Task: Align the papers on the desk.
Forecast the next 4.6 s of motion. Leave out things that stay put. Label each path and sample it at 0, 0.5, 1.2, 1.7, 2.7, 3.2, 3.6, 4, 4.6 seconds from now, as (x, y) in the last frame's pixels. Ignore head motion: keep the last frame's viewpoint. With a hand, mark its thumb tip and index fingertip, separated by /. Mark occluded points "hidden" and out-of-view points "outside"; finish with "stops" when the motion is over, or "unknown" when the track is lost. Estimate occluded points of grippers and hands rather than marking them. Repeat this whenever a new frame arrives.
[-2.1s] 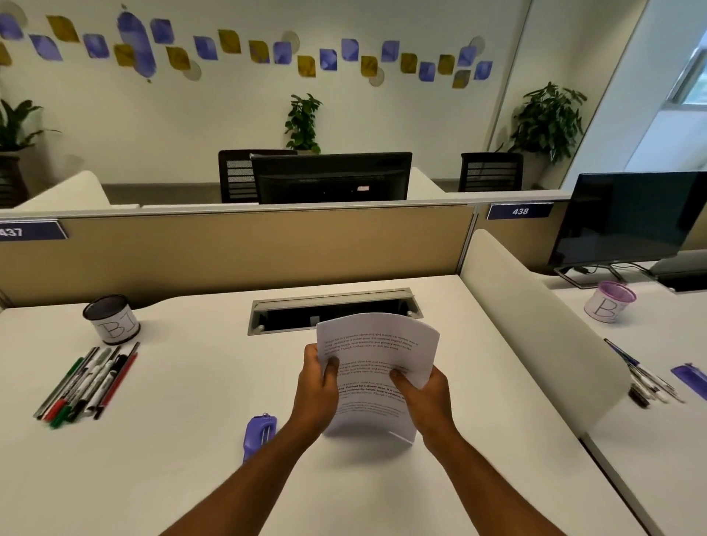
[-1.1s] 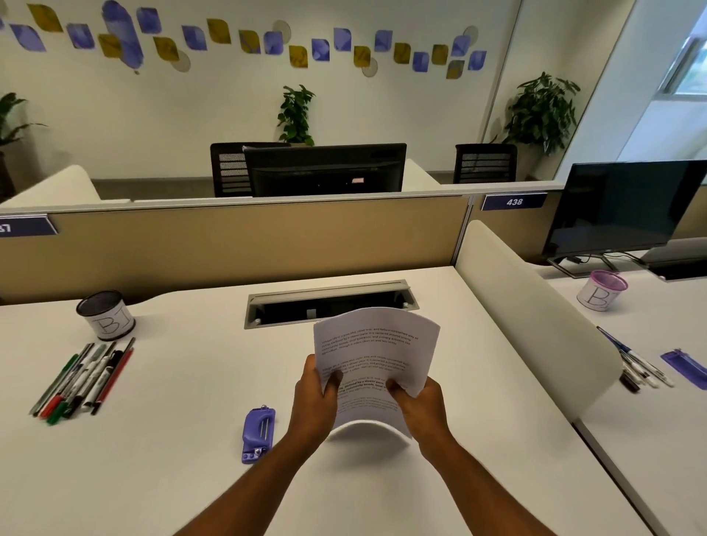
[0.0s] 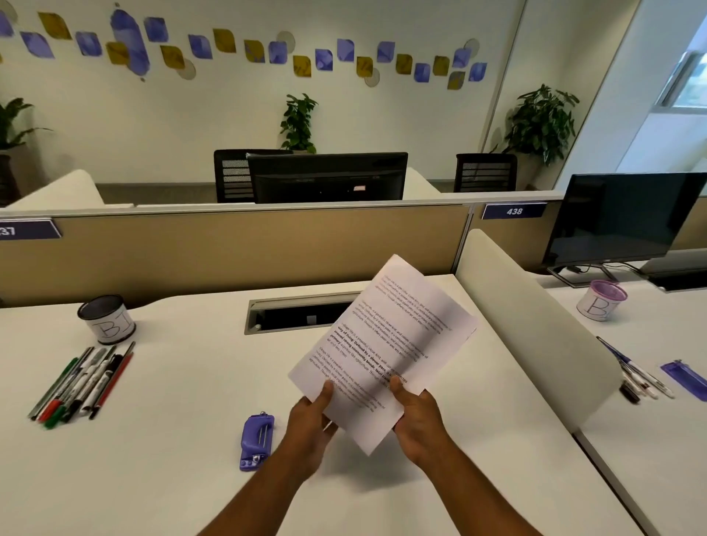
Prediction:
stack of printed white papers: (381, 350) (366, 383) (366, 373) (362, 379) (369, 367) (364, 374) (365, 388) (364, 388) (385, 353)
left hand: (331, 386)/(326, 385) (303, 378)/(301, 369) (311, 386)/(307, 379) (303, 357)/(307, 359) (329, 373)/(333, 361) (320, 376)/(320, 375) (320, 378)/(322, 374) (323, 380)/(322, 373) (313, 385)/(273, 378)
right hand: (391, 378)/(387, 372) (427, 374)/(421, 370) (414, 391)/(420, 380) (413, 368)/(445, 340) (389, 381)/(393, 374) (385, 390)/(389, 381) (386, 386)/(390, 378) (389, 387)/(393, 379) (399, 374)/(404, 359)

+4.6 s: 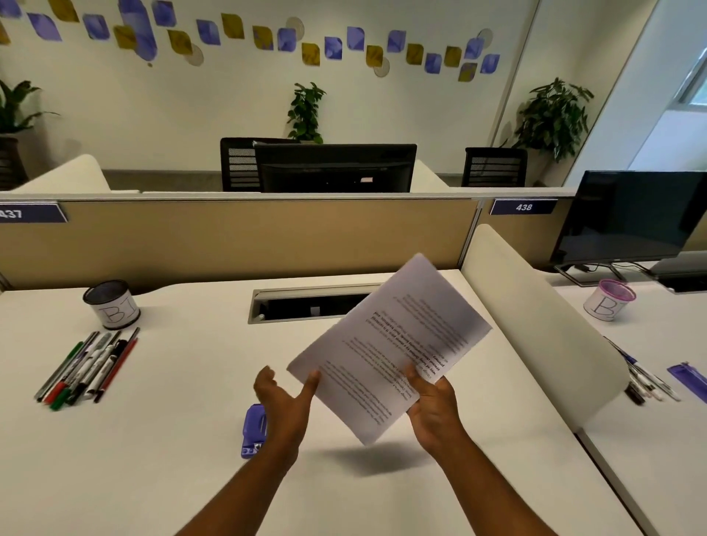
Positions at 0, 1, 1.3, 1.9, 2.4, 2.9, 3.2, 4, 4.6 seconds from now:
stack of printed white papers: (389, 346) (371, 374) (372, 374) (363, 351) (375, 364) (365, 395) (369, 380) (353, 359) (362, 370)
left hand: (316, 376)/(276, 367) (310, 383)/(311, 377) (314, 388)/(310, 377) (313, 373)/(310, 366) (300, 366)/(275, 353) (312, 382)/(317, 385) (313, 381)/(315, 372) (310, 357)/(313, 346) (297, 353)/(291, 342)
right hand: (402, 368)/(408, 353) (413, 388)/(424, 375) (411, 394)/(421, 381) (398, 372)/(402, 366) (407, 365)/(410, 355) (397, 377)/(396, 369) (394, 376)/(398, 367) (407, 379)/(445, 366) (418, 377)/(424, 369)

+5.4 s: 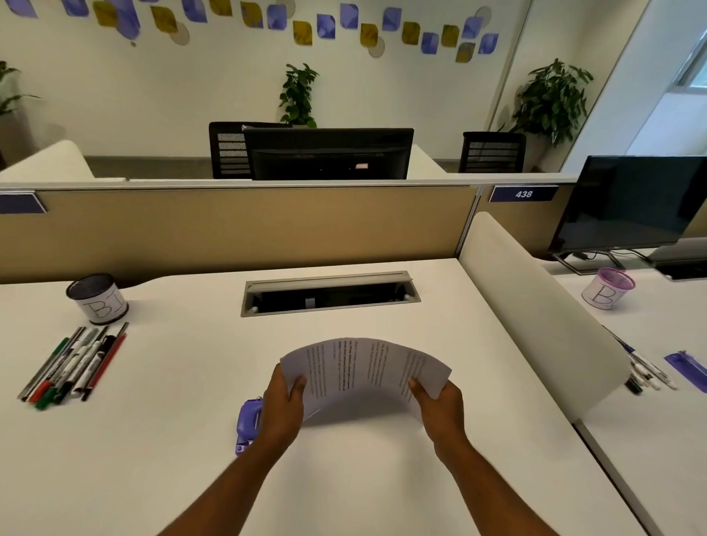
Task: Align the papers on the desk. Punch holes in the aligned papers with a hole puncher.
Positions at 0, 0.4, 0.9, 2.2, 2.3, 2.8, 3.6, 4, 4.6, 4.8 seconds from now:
stack of printed white papers: (365, 367) (365, 373) (361, 387) (322, 418) (322, 419) (318, 420) (306, 418) stops
left hand: (302, 377)/(297, 362) (296, 361)/(297, 349) (315, 331)/(322, 327) (248, 411)/(235, 423) (249, 411)/(238, 421) (250, 410)/(241, 421) (250, 410)/(240, 425) (251, 412)/(241, 424) (251, 417)/(240, 425) (247, 420)/(237, 428)
right hand: (411, 380)/(419, 371) (413, 372)/(434, 352) (383, 367)/(378, 362) (340, 421)/(341, 416) (340, 422)/(341, 417) (337, 424)/(338, 418) (328, 422)/(328, 415) stops

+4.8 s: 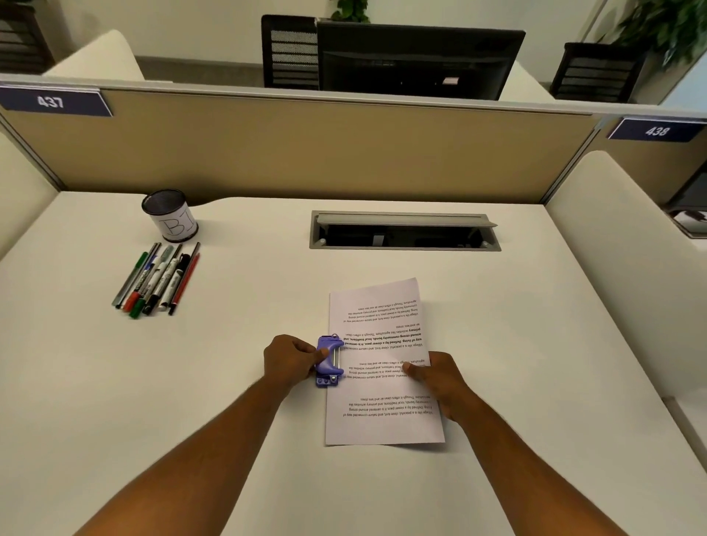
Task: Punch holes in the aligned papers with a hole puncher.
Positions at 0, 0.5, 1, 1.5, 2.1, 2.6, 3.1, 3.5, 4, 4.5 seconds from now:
stack of printed white papers: (379, 360) (379, 361) (384, 361) (418, 356) (451, 321) (456, 306) (454, 307) (456, 308) (438, 302) (448, 317)
purple hole puncher: (328, 360) (328, 359) (329, 365) (337, 368) (346, 366) stops
left hand: (327, 354)/(317, 360) (325, 355)/(314, 366) (331, 354)/(315, 362) (336, 335)/(324, 339) (404, 312)/(409, 314) (411, 308)/(413, 298) (405, 312)/(412, 302) (407, 308)/(412, 308) (393, 282)/(397, 284) (399, 278)/(368, 234)
right hand: (402, 367)/(401, 360) (402, 367)/(401, 361) (406, 365)/(406, 360) (441, 363)/(440, 356) (479, 336)/(478, 326) (478, 324)/(485, 314) (478, 320)/(488, 313) (483, 320)/(485, 313) (499, 293)/(550, 256) (506, 306)/(506, 302)

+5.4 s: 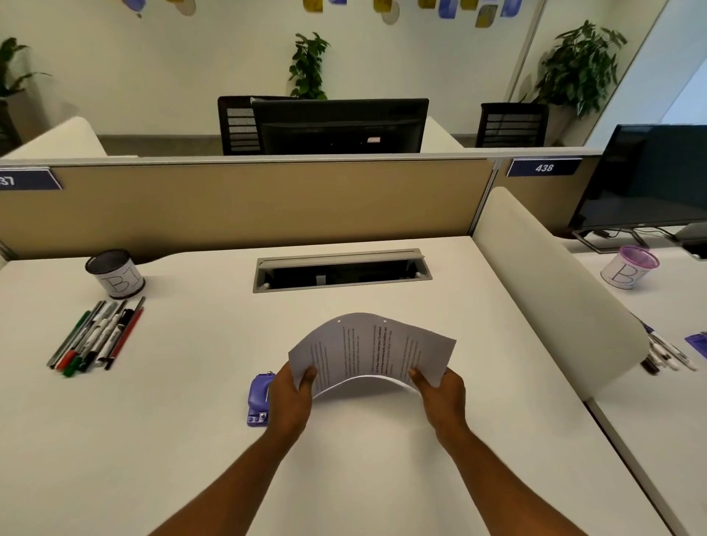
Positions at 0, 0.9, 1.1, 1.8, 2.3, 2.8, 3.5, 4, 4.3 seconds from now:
stack of printed white papers: (368, 347) (371, 323) (378, 317) (370, 330) (368, 335) (357, 303) (371, 308) (368, 341) (387, 338)
left hand: (312, 368)/(307, 360) (328, 364)/(320, 352) (310, 346)/(277, 328) (327, 335)/(335, 324) (327, 343)/(330, 331) (336, 335)/(328, 319) (313, 321)/(307, 312) (311, 356)/(304, 342) (305, 339)/(291, 326)
right hand: (411, 372)/(421, 363) (392, 337)/(403, 324) (400, 329)/(407, 322) (389, 349)/(396, 340) (387, 357)/(397, 346) (388, 345)/(397, 333) (414, 329)/(426, 323) (408, 358)/(420, 351) (414, 353)/(425, 349)

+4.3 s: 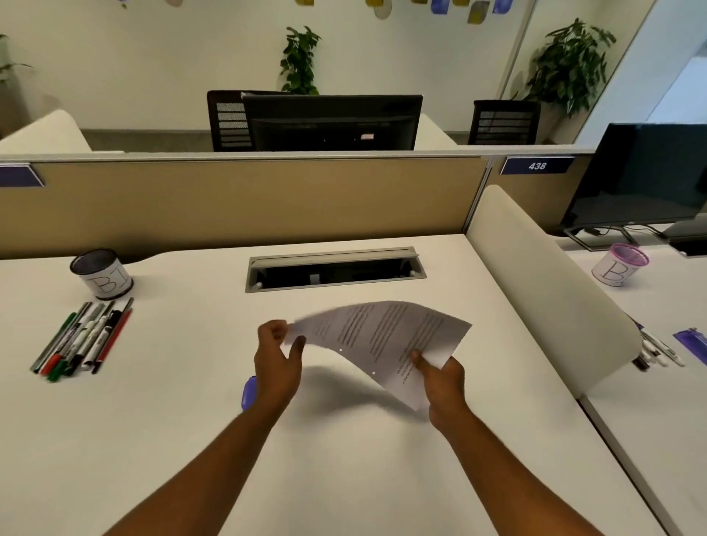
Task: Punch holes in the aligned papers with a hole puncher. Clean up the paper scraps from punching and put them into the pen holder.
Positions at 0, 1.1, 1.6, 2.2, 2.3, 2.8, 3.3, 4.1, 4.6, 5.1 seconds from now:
stack of printed white papers: (382, 338) (375, 322) (403, 327) (414, 327) stops
left hand: (299, 340)/(284, 327) (332, 330)/(340, 326) (366, 330)/(356, 330) (384, 323)/(371, 321) (384, 324)/(371, 322) (380, 320)/(369, 324) (360, 327)/(353, 329) (259, 377)/(246, 359) (181, 421)/(166, 397) (152, 429)/(138, 393)
right hand: (410, 353)/(420, 349) (419, 329)/(419, 323) (441, 333)/(446, 329) (445, 330)/(451, 325) (446, 332)/(453, 326) (450, 323)/(455, 329) (441, 324)/(458, 321) (365, 373)/(387, 354) (280, 411)/(306, 381) (232, 414)/(258, 393)

